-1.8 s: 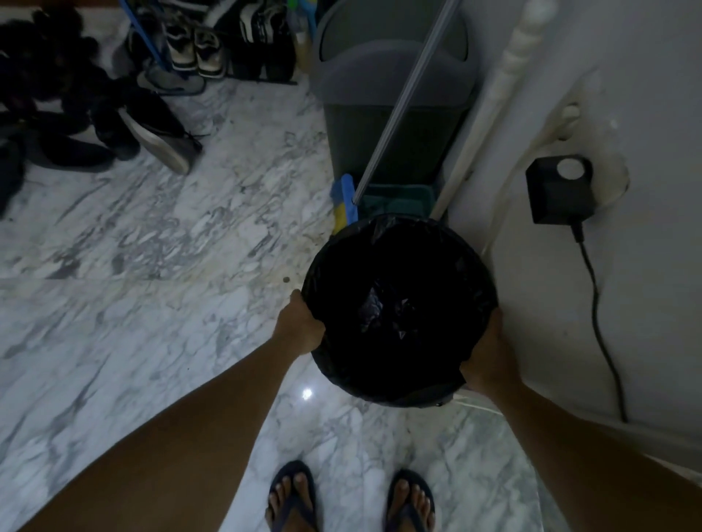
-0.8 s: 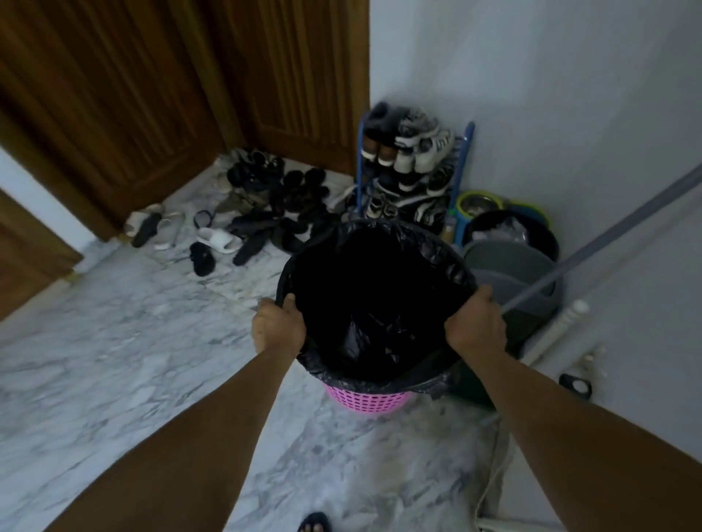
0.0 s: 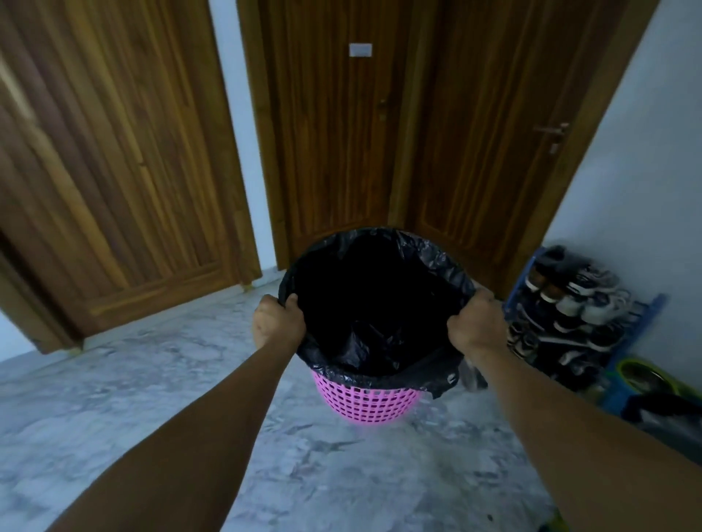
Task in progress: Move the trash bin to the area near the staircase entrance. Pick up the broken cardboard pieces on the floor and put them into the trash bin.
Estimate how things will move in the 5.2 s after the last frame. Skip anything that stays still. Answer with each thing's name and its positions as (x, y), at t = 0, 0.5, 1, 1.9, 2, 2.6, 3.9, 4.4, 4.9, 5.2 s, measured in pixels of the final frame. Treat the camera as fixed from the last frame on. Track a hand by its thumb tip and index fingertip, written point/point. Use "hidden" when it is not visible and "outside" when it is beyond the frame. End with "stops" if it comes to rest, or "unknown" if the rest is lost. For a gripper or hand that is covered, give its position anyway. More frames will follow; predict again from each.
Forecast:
pink trash bin with black liner: (375, 320) (198, 289) (50, 285) outside outside outside outside outside stops
left hand: (289, 293)/(280, 308) (87, 277)/(72, 277) outside outside outside unknown
right hand: (453, 318)/(475, 298) (276, 262)/(292, 240) (128, 238)/(118, 215) outside outside outside outside outside outside outside

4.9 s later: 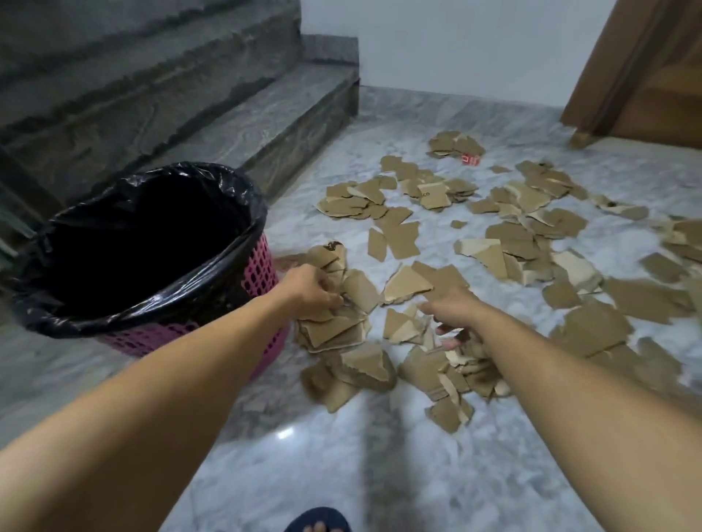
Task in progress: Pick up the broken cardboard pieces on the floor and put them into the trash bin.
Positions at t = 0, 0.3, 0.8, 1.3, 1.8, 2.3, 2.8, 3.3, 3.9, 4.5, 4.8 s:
bunch of cardboard scraps with white label: (400, 329) (411, 333) (416, 346) (407, 338) (397, 335) (401, 319) (383, 238) (210, 160) (185, 292) hidden hidden
left hand: (342, 299)/(330, 302) (349, 351)/(331, 348) (375, 360)/(311, 337) (359, 332)/(300, 293) (360, 313)/(335, 312) (358, 307)/(345, 297) (327, 218)/(304, 208) (131, 172)/(98, 158) (125, 243)/(86, 246) (323, 234)/(306, 242) (357, 353)/(342, 334)
right hand: (420, 307)/(430, 312) (453, 341)/(493, 344) (441, 355)/(489, 335) (439, 355)/(491, 347) (419, 349)/(454, 336) (429, 331)/(451, 315) (420, 246)/(444, 216) (268, 177)/(286, 156) (175, 210)/(215, 200) (400, 264)/(405, 261) (457, 365)/(479, 364)

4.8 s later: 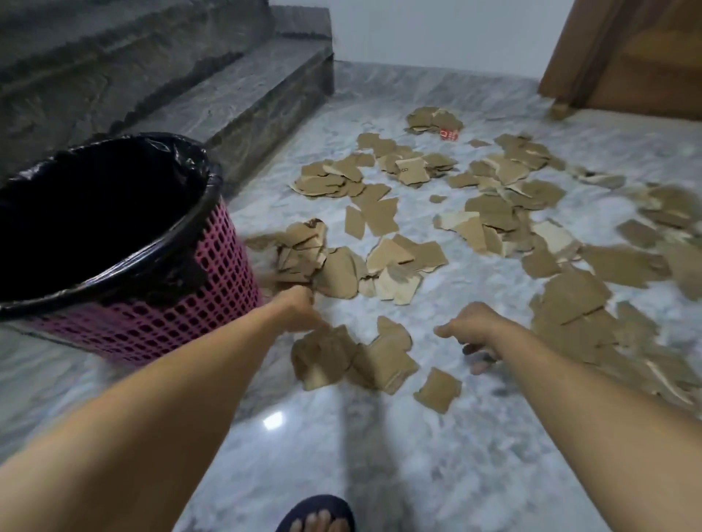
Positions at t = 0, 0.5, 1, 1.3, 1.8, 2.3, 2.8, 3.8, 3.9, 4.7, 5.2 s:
bunch of brown cardboard scraps: (356, 356) (356, 355) (362, 284) (361, 276) (365, 287) (363, 288) (361, 206) (105, 249) stops
left hand: (331, 329)/(316, 310) (329, 361)/(326, 328) (343, 280)/(333, 266) (328, 249)/(274, 236) (349, 258)/(311, 257) (341, 280)/(324, 271) (322, 198)/(306, 191) (46, 217)/(19, 236) (9, 234)/outside (66, 215)/(33, 218) (300, 278)/(294, 260)
right hand: (434, 335)/(458, 334) (366, 367)/(408, 325) (382, 296)/(400, 278) (387, 262)/(436, 245) (376, 281)/(410, 251) (372, 286)/(386, 277) (394, 210)/(409, 205) (157, 162)/(180, 157) (182, 150)/(190, 142) (269, 229)/(263, 231) (370, 314)/(384, 300)

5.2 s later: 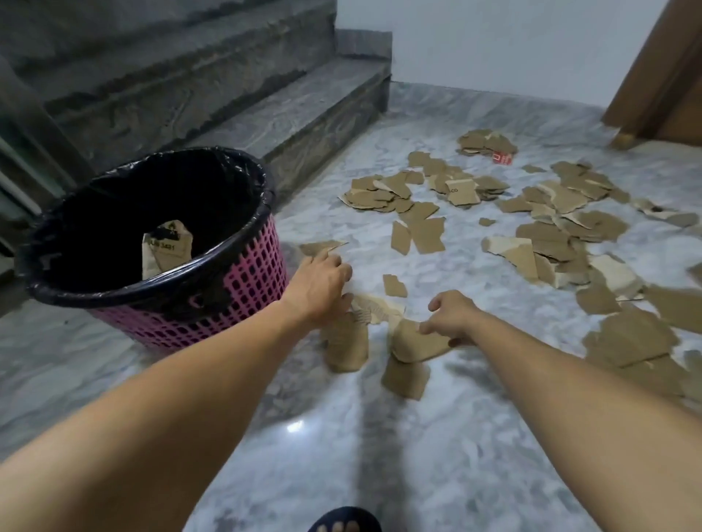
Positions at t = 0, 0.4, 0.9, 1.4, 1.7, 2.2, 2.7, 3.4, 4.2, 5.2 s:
pink trash bin with black liner: (165, 252) (165, 252) (165, 252) (165, 252) (165, 252) (165, 252) (165, 252) (165, 252) (213, 266) (416, 220)
small bunch of brown cardboard scraps: (382, 342) (386, 341) (385, 329) (419, 320) (418, 324) (406, 323) (381, 323) (310, 136) (219, 258) (219, 258)
left hand: (354, 289)/(349, 271) (357, 350)/(349, 319) (367, 334)/(359, 310) (380, 336)/(399, 279) (383, 326)/(401, 297) (386, 334)/(387, 313) (357, 333)/(361, 318) (262, 146)/(248, 137) (76, 257)/(73, 256) (420, 206)/(358, 176)
right hand: (417, 331)/(431, 319) (408, 394)/(417, 327) (415, 362)/(419, 334) (444, 337)/(476, 310) (442, 343)/(470, 323) (425, 338)/(441, 330) (398, 334)/(407, 326) (338, 148)/(355, 142) (277, 200)/(278, 193) (528, 180)/(543, 165)

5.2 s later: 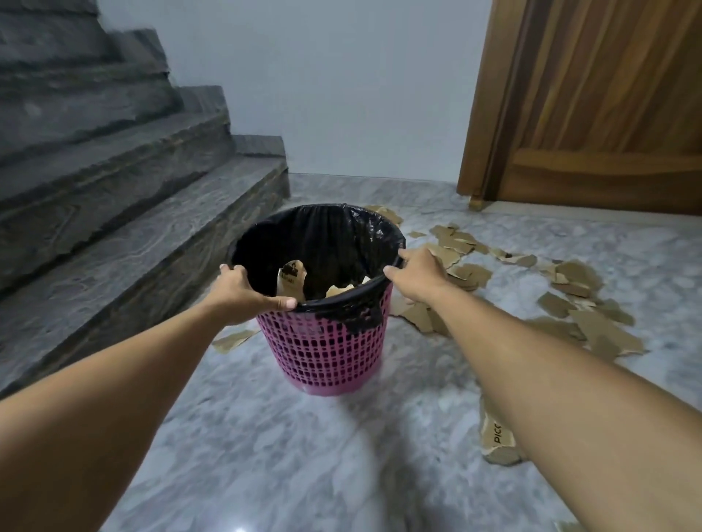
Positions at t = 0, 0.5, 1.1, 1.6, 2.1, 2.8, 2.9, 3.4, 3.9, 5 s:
pink trash bin with black liner: (320, 298) (337, 301) stops
bunch of cardboard scraps with black print: (548, 378) (548, 378) (548, 378) (598, 441) (564, 412) (550, 405) (552, 402) (562, 400) (561, 406) (470, 230)
left hand: (299, 303)/(246, 279) (394, 283)/(390, 254) (524, 444)/(492, 416) (541, 429)/(493, 407) (515, 399)/(504, 393) (479, 379)/(475, 370) (477, 371)/(472, 359) (519, 371)/(501, 347) (528, 399)/(518, 360) (435, 205)/(422, 193)
right hand: (384, 267)/(396, 250) (551, 345)/(560, 353) (609, 528)/outside (630, 521)/(650, 505) (562, 445)/(612, 413) (575, 449)/(612, 423) (584, 450)/(619, 422) (599, 445)/(620, 415) (588, 438)/(615, 416) (503, 249)/(532, 239)

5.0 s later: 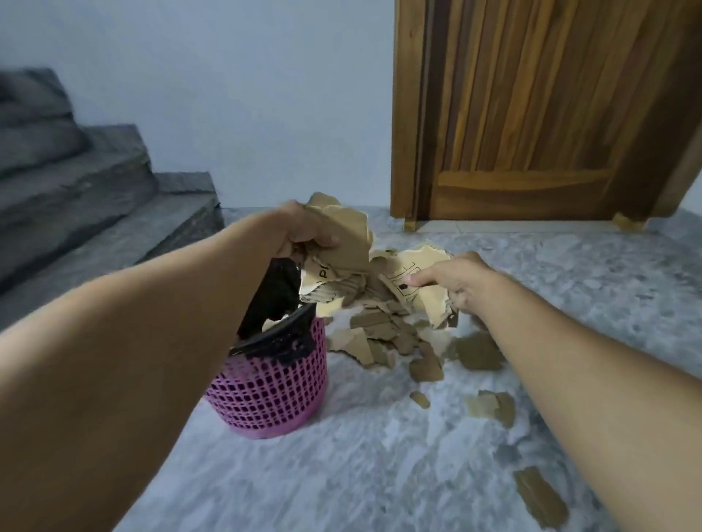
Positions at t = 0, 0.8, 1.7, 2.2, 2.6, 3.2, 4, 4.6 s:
bunch of cardboard scraps with black print: (371, 269) (239, 331) hidden hidden hidden hidden hidden hidden
small tan cardboard scraps: (490, 407) (490, 407) (490, 407) (480, 388) (485, 393) (495, 422) (505, 315) (492, 329)
left hand: (336, 246)/(326, 233) (246, 292)/(230, 292) (425, 404)/(426, 386) (428, 378)/(435, 374) (436, 380)/(434, 353) (441, 379)/(435, 348) (434, 354)/(410, 322) (394, 321)/(353, 333)
right hand: (406, 284)/(436, 269) (331, 280)/(338, 272) (528, 493)/(542, 476) (491, 415)/(495, 397) (490, 419)/(498, 414) (508, 462)/(511, 438) (497, 338)/(509, 322) (498, 326)/(538, 323)

